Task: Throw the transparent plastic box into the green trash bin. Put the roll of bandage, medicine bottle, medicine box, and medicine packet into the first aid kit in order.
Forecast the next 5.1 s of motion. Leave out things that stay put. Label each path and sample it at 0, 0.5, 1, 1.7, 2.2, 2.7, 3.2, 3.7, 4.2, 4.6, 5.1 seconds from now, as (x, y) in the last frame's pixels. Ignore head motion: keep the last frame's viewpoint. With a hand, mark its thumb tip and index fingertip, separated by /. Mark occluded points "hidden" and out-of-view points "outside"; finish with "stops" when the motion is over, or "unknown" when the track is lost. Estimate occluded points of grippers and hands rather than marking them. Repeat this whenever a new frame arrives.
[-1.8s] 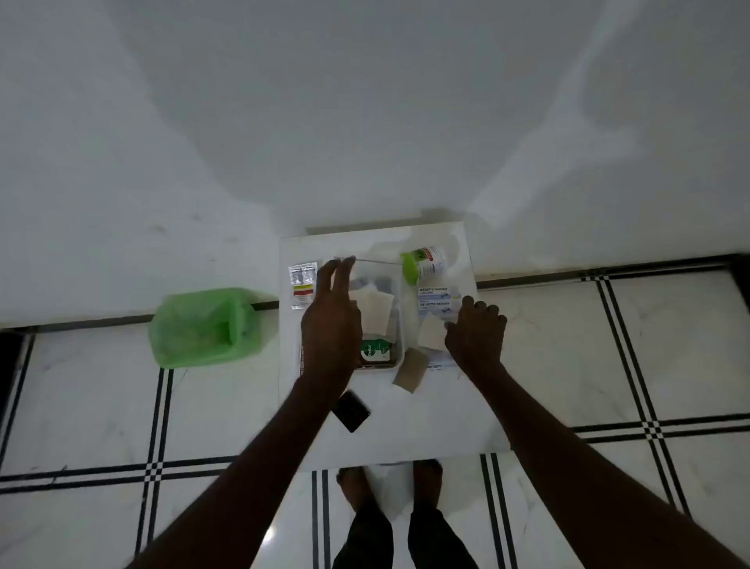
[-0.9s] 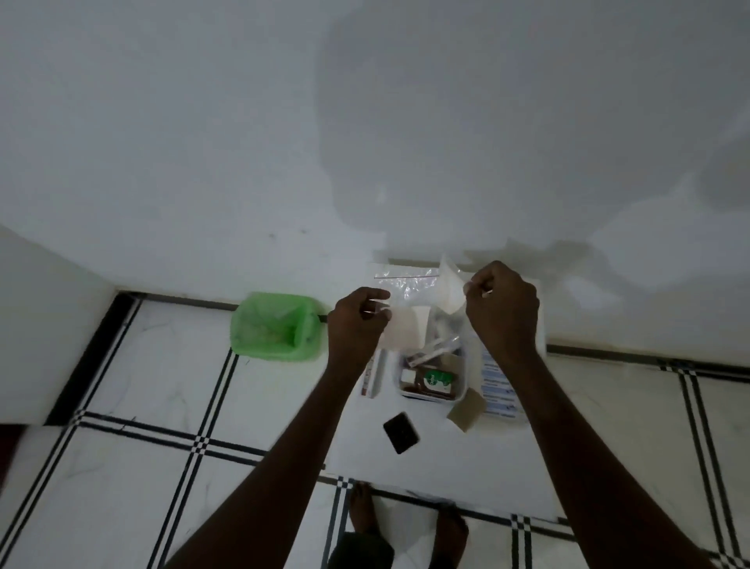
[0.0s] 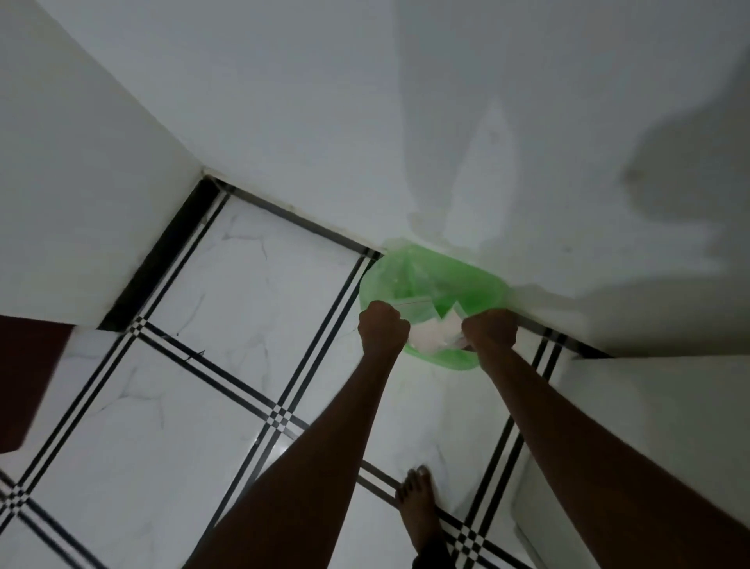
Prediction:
left hand: (401, 333)/(399, 335) (415, 322)/(418, 324) (604, 312)/(608, 305) unknown
right hand: (470, 326)/(479, 326) (443, 326)/(443, 329) (718, 322)/(670, 310) unknown

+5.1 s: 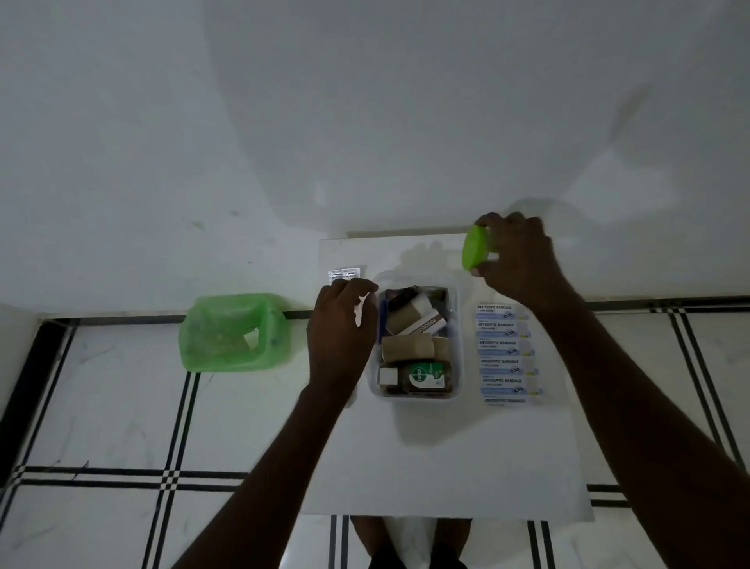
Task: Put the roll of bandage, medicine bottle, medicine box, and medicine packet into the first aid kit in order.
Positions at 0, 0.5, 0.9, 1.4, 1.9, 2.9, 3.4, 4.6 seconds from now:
medicine bottle with green cap: (485, 248) (432, 308) (440, 310) (446, 305) (447, 306) (433, 305) stops
long white and red medicine box: (368, 362) (366, 348) (350, 332) (483, 325) (479, 321) (479, 314) stops
silver medicine packet: (345, 277) (345, 277) (345, 277) (345, 277) (345, 277) (370, 284) (361, 280) (448, 356)
strip of antiseptic bandages: (506, 353) (506, 353) (506, 353) (506, 353) (506, 353) (506, 353) (506, 353) (538, 353)
left hand: (372, 295)/(379, 289) (376, 358)/(358, 334) (362, 343)/(342, 317) (448, 329)/(444, 306) (437, 346)/(436, 301) (375, 294)/(359, 282) (365, 294)/(356, 289) (413, 334)/(403, 310)
right hand: (475, 276)/(485, 229) (423, 328)/(426, 287) (438, 304)/(439, 281) (485, 304)/(496, 292) (475, 305)/(496, 273) (416, 294)/(432, 258) (381, 291)/(398, 266) (541, 341)/(554, 328)

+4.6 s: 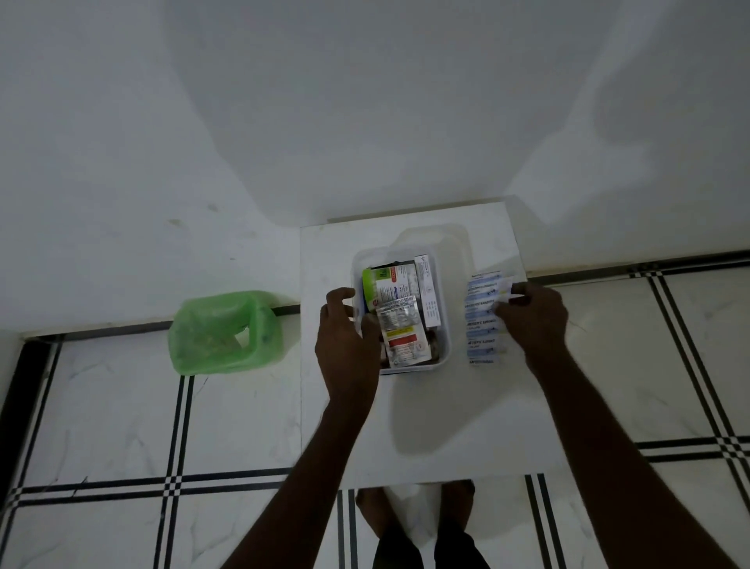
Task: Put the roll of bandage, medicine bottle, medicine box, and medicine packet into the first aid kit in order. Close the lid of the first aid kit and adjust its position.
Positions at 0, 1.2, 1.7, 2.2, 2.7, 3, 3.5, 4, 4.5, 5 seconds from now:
strip of antiseptic bandages: (486, 317) (391, 308) (391, 308) hidden hidden hidden hidden hidden hidden hidden
black first aid kit lid: hidden (452, 338) (448, 274) (404, 294) (409, 298) stops
clear first aid kit container: (401, 310) (401, 307) (413, 301) stops
left hand: (368, 315)/(354, 292) (355, 308)/(359, 304) (376, 304)/(374, 294) (368, 289)/(367, 283) (367, 298)/(364, 280) (368, 301)/(368, 280) (369, 296)/(361, 289) (384, 348)/(374, 344) (363, 241)/(366, 261) (366, 243)/(370, 257)
right hand: (490, 306)/(502, 293) (451, 326)/(452, 328) (443, 290)/(449, 268) (431, 278)/(436, 264) (443, 290)/(451, 275) (446, 296)/(456, 286) (441, 290)/(453, 290) (444, 336)/(453, 346) (425, 223)/(433, 244) (427, 228)/(435, 251)

